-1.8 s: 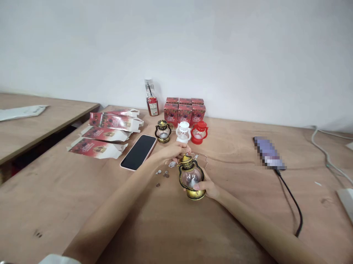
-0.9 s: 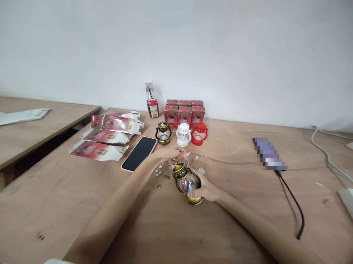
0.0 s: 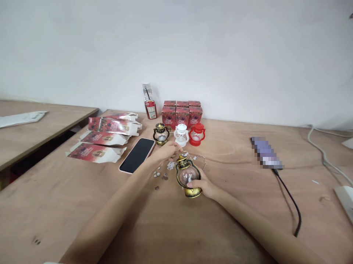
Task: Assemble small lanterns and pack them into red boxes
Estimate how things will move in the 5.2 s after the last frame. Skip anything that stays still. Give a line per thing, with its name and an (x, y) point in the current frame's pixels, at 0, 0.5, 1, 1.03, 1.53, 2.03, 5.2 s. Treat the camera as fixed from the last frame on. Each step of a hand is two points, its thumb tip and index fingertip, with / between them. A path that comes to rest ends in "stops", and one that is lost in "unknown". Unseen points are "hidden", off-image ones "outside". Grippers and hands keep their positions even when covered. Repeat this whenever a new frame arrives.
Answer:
left hand: (182, 149)/(181, 151) (188, 149)/(183, 152) (188, 152)/(183, 152) (188, 153)/(183, 152) (186, 156)/(185, 156) (185, 146)/(179, 152) outside
right hand: (186, 187)/(182, 171) (189, 185)/(183, 172) (192, 184)/(185, 171) (193, 184)/(185, 172) (193, 180)/(185, 170) (194, 181)/(184, 170) (191, 184)/(195, 167)

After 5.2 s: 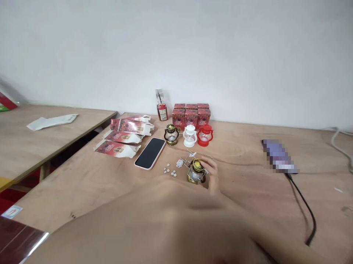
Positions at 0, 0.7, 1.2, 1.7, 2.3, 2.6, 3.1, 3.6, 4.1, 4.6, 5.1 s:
red cardboard lantern box: (117, 149) (115, 150) (132, 155) (154, 162) (158, 171) (157, 172) (156, 176) (159, 173) (157, 177) stops
left hand: (195, 246)/(206, 251) (123, 156)/(128, 152) unknown
right hand: (199, 180)/(202, 164) (186, 206)/(175, 209) (185, 199)/(173, 197) (187, 197)/(176, 186) (184, 203)/(184, 179) (180, 197)/(179, 182) (183, 192)/(176, 199) (183, 193)/(176, 192) (183, 192)/(174, 190) (189, 187)/(179, 189) (187, 187)/(182, 179)

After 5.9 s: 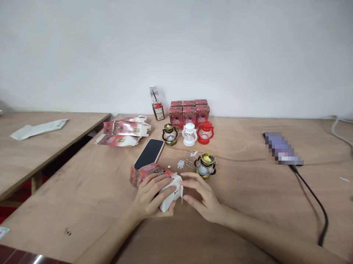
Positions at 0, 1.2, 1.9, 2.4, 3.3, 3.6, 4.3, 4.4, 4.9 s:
gold lantern: (205, 166) (205, 166) (205, 166) (205, 166) hidden hidden (194, 160) (194, 160) (203, 169)
red cardboard lantern box: (157, 184) (166, 191) (187, 193) (184, 216) (189, 202) (190, 198) (193, 190) (194, 190) (196, 193)
left hand: (173, 199)/(175, 189) (182, 220)/(184, 220) (188, 240)/(189, 242) (183, 171)/(187, 157) unknown
right hand: (186, 197)/(179, 186) (182, 227)/(175, 182) (197, 213)/(192, 175) (185, 234)/(178, 227) unknown

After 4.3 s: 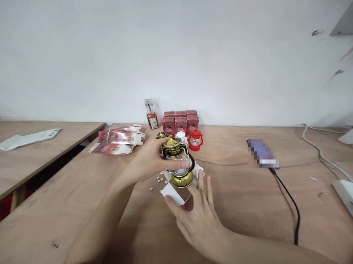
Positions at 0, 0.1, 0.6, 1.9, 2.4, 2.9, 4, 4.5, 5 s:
gold lantern: (178, 161) (178, 161) (184, 168) (195, 174) (192, 174) (189, 176) hidden hidden hidden
red cardboard lantern box: (182, 192) (183, 192) (184, 193) (189, 190) (189, 186) (185, 184) (187, 179) (184, 180) (183, 181)
left hand: (188, 165)/(182, 154) (186, 164)/(180, 154) (194, 172)/(188, 154) (202, 184)/(195, 169) (196, 179)/(193, 171) (191, 179)/(192, 173) (190, 178)/(193, 167) (190, 182)/(189, 179) (188, 185)/(193, 182)
right hand: (177, 212)/(166, 197) (179, 212)/(167, 196) (188, 226)/(171, 205) (182, 226)/(179, 194) (181, 227)/(180, 193) (184, 229)/(181, 194) (193, 170)/(193, 171) (191, 200)/(183, 166) (186, 195)/(184, 164)

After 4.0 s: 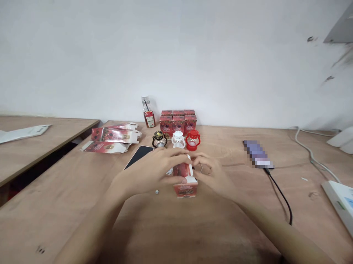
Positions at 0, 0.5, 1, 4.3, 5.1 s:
red cardboard lantern box: (184, 180) (181, 181) (180, 182) (204, 121) (204, 121)
red lantern: (192, 140) (192, 140) (192, 140) (206, 147) (188, 167)
left hand: (187, 179)/(190, 167) (186, 182)/(186, 180) (185, 186)/(190, 183) (154, 171)/(157, 178) (165, 177)/(165, 179)
right hand: (190, 170)/(190, 172) (188, 202)/(180, 166) (183, 196)/(181, 164) (207, 156)/(210, 151) (183, 172)/(183, 161)

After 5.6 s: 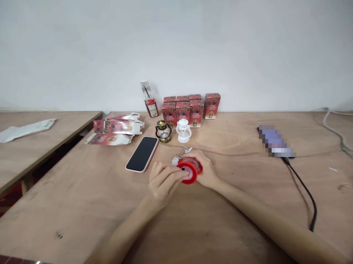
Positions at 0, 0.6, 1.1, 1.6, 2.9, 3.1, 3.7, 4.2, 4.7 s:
silver button battery: hidden hidden hidden hidden hidden hidden (174, 169) (183, 171) (183, 169)
left hand: (183, 174)/(187, 174) (185, 178)/(183, 177) (168, 174)/(167, 173) (170, 169)/(172, 169) (169, 170)/(169, 168) (168, 168)/(169, 170) (169, 170)/(173, 169) (178, 171)/(182, 171) (173, 174)/(189, 168)

